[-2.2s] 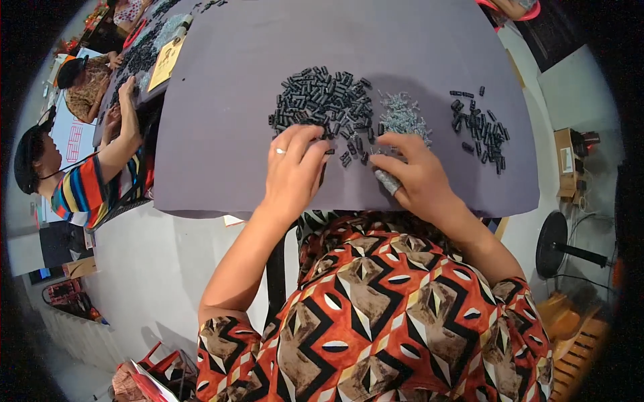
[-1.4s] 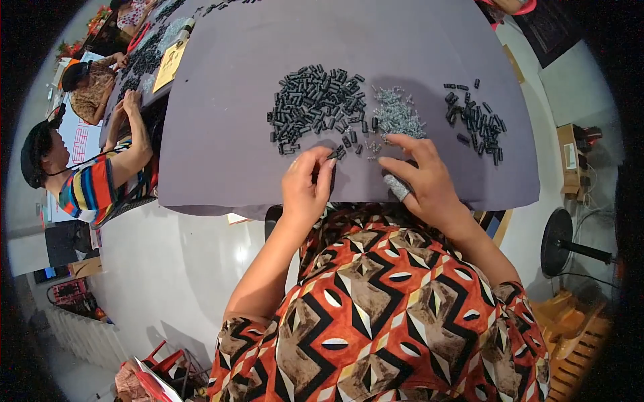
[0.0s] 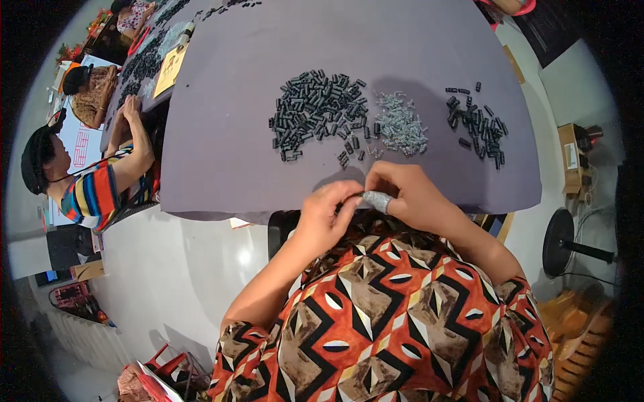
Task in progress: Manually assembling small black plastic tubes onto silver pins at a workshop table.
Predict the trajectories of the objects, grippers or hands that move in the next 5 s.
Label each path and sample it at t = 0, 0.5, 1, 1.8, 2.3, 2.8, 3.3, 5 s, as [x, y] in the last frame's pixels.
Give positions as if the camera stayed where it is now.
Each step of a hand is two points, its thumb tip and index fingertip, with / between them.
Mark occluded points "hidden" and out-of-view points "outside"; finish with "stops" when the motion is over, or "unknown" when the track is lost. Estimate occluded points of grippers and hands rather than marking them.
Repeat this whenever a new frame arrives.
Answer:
small black plastic tube: [359, 195] [348, 189] [336, 183] [334, 182] [361, 185] [362, 189] hidden [366, 191]
left hand: [355, 199]/[357, 190] [359, 220]/[366, 211] [333, 188]/[337, 183] [333, 187]/[336, 180] [356, 190]/[360, 185] [358, 193]/[363, 189] [357, 210]/[367, 212] [363, 196]/[367, 194]
right hand: [372, 200]/[374, 190] [366, 216]/[371, 208] [368, 180]/[358, 168] [357, 179]/[348, 170] [373, 184]/[368, 179] [374, 191]/[370, 183] [395, 207]/[371, 206] [368, 208]/[375, 192]

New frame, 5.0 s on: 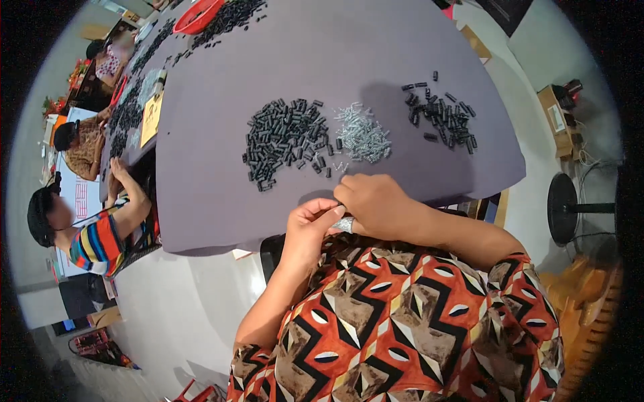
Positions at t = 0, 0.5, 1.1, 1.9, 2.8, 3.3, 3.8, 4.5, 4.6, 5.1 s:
small black plastic tube: hidden hidden hidden [314, 186] [341, 194] [337, 196] [344, 204] [323, 194] stops
left hand: [339, 210]/[342, 207] [334, 202]/[340, 201] [336, 149]/[327, 141] [313, 190]/[310, 186] [333, 197]/[338, 189] [327, 192]/[337, 189] [341, 208]/[347, 201] [317, 197]/[327, 196] stops
right hand: [346, 220]/[349, 203] [338, 214]/[344, 201] [422, 117]/[419, 97] [363, 171]/[353, 164] [355, 192]/[349, 187] [350, 194]/[348, 189] [353, 205]/[353, 199] [345, 174]/[334, 169] [341, 171]/[334, 168] [337, 167]/[328, 164]

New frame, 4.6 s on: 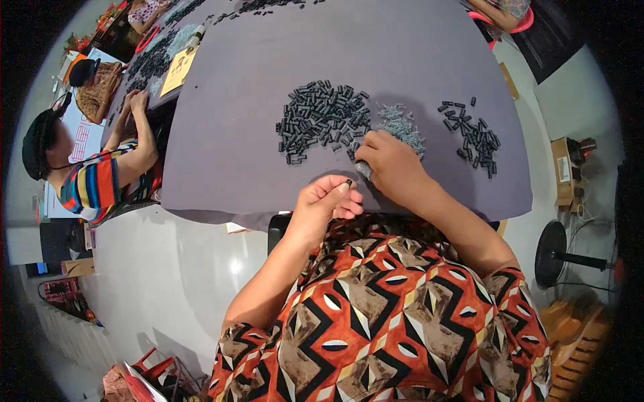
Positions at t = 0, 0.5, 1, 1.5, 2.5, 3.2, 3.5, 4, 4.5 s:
small black plastic tube: [348, 182] [349, 181] [349, 182] [356, 189] hidden [372, 185] [371, 186] hidden hidden
left hand: [343, 183]/[352, 184] [343, 182]/[352, 184] [342, 182]/[352, 185] [349, 190]/[358, 192] [359, 190]/[366, 190] [364, 188]/[370, 186] [369, 190]/[373, 189] [365, 187]/[370, 188] [329, 153]/[328, 148]
right hand: [371, 165]/[365, 161] [368, 160]/[361, 156] [361, 178]/[357, 171] [365, 192]/[362, 186] [373, 189]/[378, 183] [369, 211]/[377, 185] [373, 205]/[377, 186] [368, 201]/[372, 188] [446, 139]/[451, 127]

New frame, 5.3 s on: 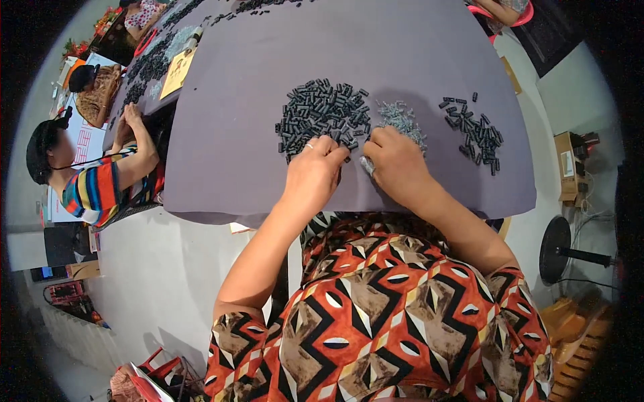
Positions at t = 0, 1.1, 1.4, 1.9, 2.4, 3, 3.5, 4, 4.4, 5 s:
small black plastic tube: [347, 159] [363, 196] [346, 179] [350, 181] [357, 187] [354, 188] [347, 182] [355, 188] [356, 188] [324, 179]
small black plastic tube: hidden [333, 152] [333, 152] [333, 152] [333, 152] [333, 152] [333, 152] [333, 152] [333, 152] [341, 166]
left hand: [336, 162]/[344, 152] [362, 200]/[366, 196] [343, 184]/[345, 179] [348, 185]/[352, 182] [354, 191]/[358, 186] [354, 193]/[353, 187] [352, 190]/[347, 182] [356, 194]/[352, 186] [354, 195]/[358, 188] [324, 183]/[328, 178]
right hand: [373, 161]/[373, 156] [374, 200]/[374, 189] [381, 164]/[377, 157] [367, 184]/[370, 175] [371, 188]/[375, 179] [369, 190]/[371, 184] [370, 188]/[370, 181] [368, 191]/[369, 182] [370, 192]/[366, 183] [340, 160]/[336, 151]

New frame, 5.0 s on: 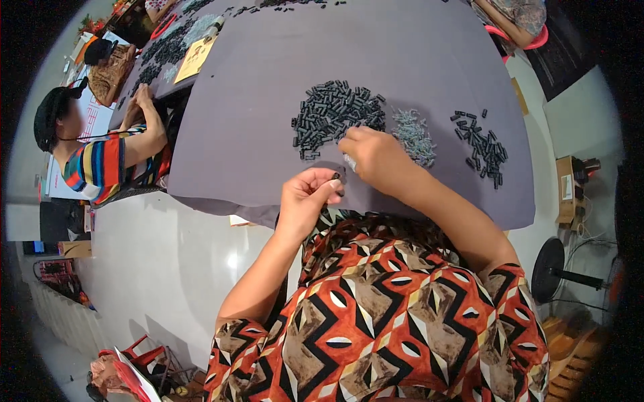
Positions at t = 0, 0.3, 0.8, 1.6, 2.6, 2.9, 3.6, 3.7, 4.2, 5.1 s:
small black plastic tube: [335, 177] [337, 178] [361, 188] [370, 188] hidden hidden hidden hidden hidden hidden
small black plastic tube: [354, 166] [358, 173] [364, 186] [375, 185] hidden hidden hidden hidden hidden hidden
left hand: [334, 181]/[338, 177] [337, 182]/[339, 176] [356, 191]/[360, 188] [366, 193]/[369, 189] [373, 195]/[377, 191] [372, 194]/[376, 192] [346, 180]/[351, 177] [312, 163]/[313, 161] [302, 158]/[298, 154] [295, 160]/[293, 153]
right hand: [352, 160]/[349, 152] [354, 165]/[348, 157] [372, 190]/[366, 185] [388, 184]/[381, 171] [377, 205]/[384, 187] [377, 203]/[380, 189] [400, 180]/[409, 167] [435, 155]/[444, 148] [437, 155]/[438, 141] [398, 171]/[394, 156]

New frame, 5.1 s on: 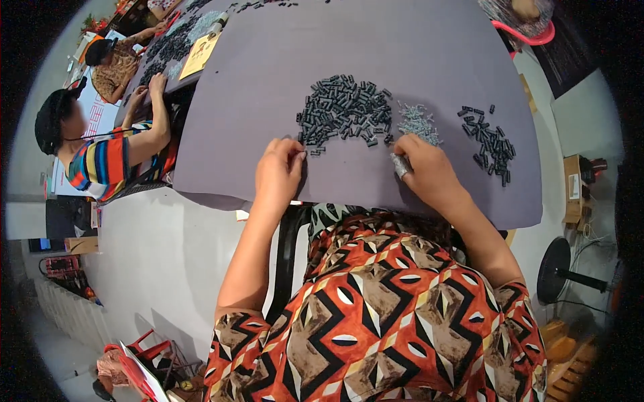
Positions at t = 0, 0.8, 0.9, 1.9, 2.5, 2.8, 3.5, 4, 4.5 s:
small black plastic tube: hidden [362, 149] [365, 158] [367, 157] [378, 170] [381, 171] [380, 174] [363, 172] [345, 170]
left hand: [301, 155]/[299, 148] [361, 155]/[358, 149] [364, 162]/[360, 162] [363, 158]/[368, 152] [370, 170]/[375, 164] [375, 173]/[382, 168] [377, 179]/[384, 172] [370, 178]/[378, 178] [342, 177]/[345, 167]
right hand: [405, 167]/[402, 152] [401, 172]/[396, 159] [403, 170]/[398, 158] [387, 177]/[385, 167] [388, 174]/[387, 166] [398, 174]/[388, 164] [392, 177]/[388, 168] [387, 191]/[379, 180] [375, 143]/[371, 138]

